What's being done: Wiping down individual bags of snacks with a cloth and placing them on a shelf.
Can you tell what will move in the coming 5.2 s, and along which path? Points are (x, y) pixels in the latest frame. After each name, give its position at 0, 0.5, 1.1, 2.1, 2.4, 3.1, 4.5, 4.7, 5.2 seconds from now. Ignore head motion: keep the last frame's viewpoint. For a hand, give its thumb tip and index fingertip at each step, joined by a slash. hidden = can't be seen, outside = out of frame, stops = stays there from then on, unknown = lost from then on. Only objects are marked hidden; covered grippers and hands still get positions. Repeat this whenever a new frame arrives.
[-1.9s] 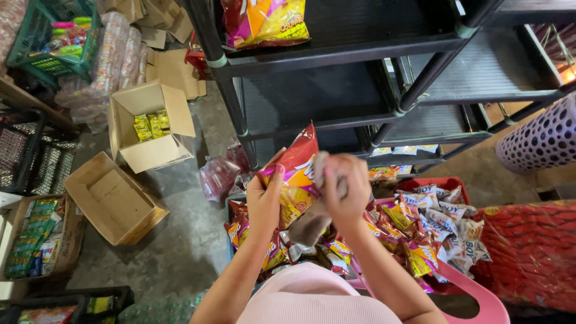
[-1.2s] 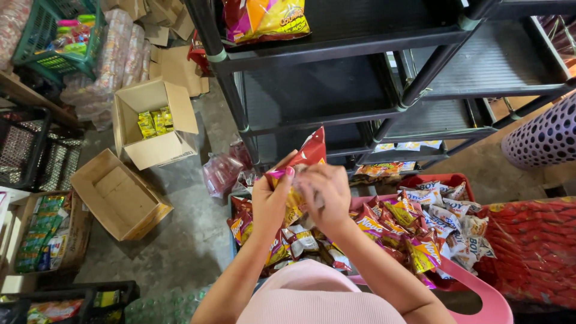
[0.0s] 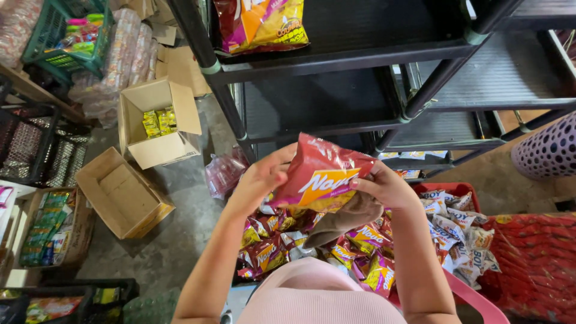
red Nova snack bag: (322, 176) (322, 176) (311, 164) (355, 161) (331, 159) (316, 170) (317, 166) (321, 172) (311, 180)
brownish-grey cloth: (349, 216) (363, 201) (367, 181) (384, 166) (357, 159) (335, 176) (337, 177) (344, 184) (332, 183)
left hand: (290, 176)/(302, 146) (304, 171)/(306, 159) (302, 169)/(292, 152) (358, 168)/(353, 152) (335, 166)/(331, 156) (318, 173)/(318, 156) (318, 180)/(324, 148) (322, 178)/(324, 155) (313, 189)/(317, 164)
right hand: (347, 189)/(349, 184) (367, 151)/(358, 178) (417, 126)/(390, 129) (380, 134)/(386, 128) (345, 153)/(353, 141) (332, 150)/(337, 140) (327, 161)/(330, 152) (349, 143)/(354, 137) (327, 161)/(334, 153)

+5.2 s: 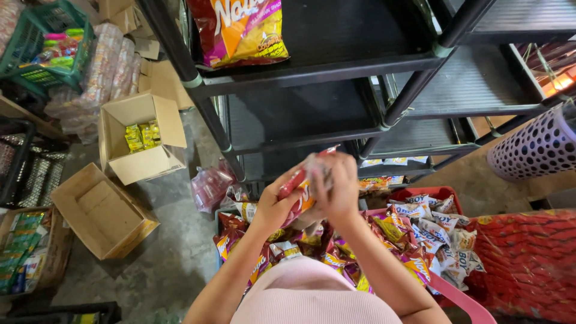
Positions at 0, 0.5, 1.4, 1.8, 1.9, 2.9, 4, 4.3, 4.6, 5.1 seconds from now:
red Nova snack bag: (298, 189) (294, 178) (282, 173) (279, 167) (283, 169) (288, 175) (286, 134) (311, 65) (301, 7) (275, 12)
brownish-grey cloth: (318, 191) (324, 194) (299, 214) (307, 214) (303, 212) (314, 199) (329, 202) (348, 157) (353, 115) (329, 110)
left hand: (300, 197)/(303, 173) (287, 177)/(287, 171) (267, 172)/(275, 175) (260, 172)/(268, 173) (270, 177)/(275, 179) (268, 172)/(274, 174) (250, 115)/(252, 116) (272, 40)/(271, 28) outside outside
right hand: (312, 169)/(318, 162) (336, 163)/(342, 164) (297, 185)/(299, 178) (296, 188)/(294, 181) (291, 187)/(289, 183) (329, 154)/(337, 138) (335, 163)/(325, 156) (337, 119)/(336, 92) (329, 51)/(332, 31) (302, 50)/(306, 34)

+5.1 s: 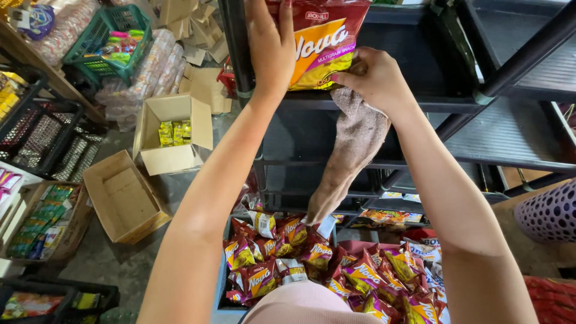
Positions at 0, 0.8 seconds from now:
red Nova snack bag: (317, 42) (304, 46)
left hand: (289, 6)/outside (327, 71)/(334, 35)
right hand: (337, 80)/(343, 66) (329, 87)/(332, 67)

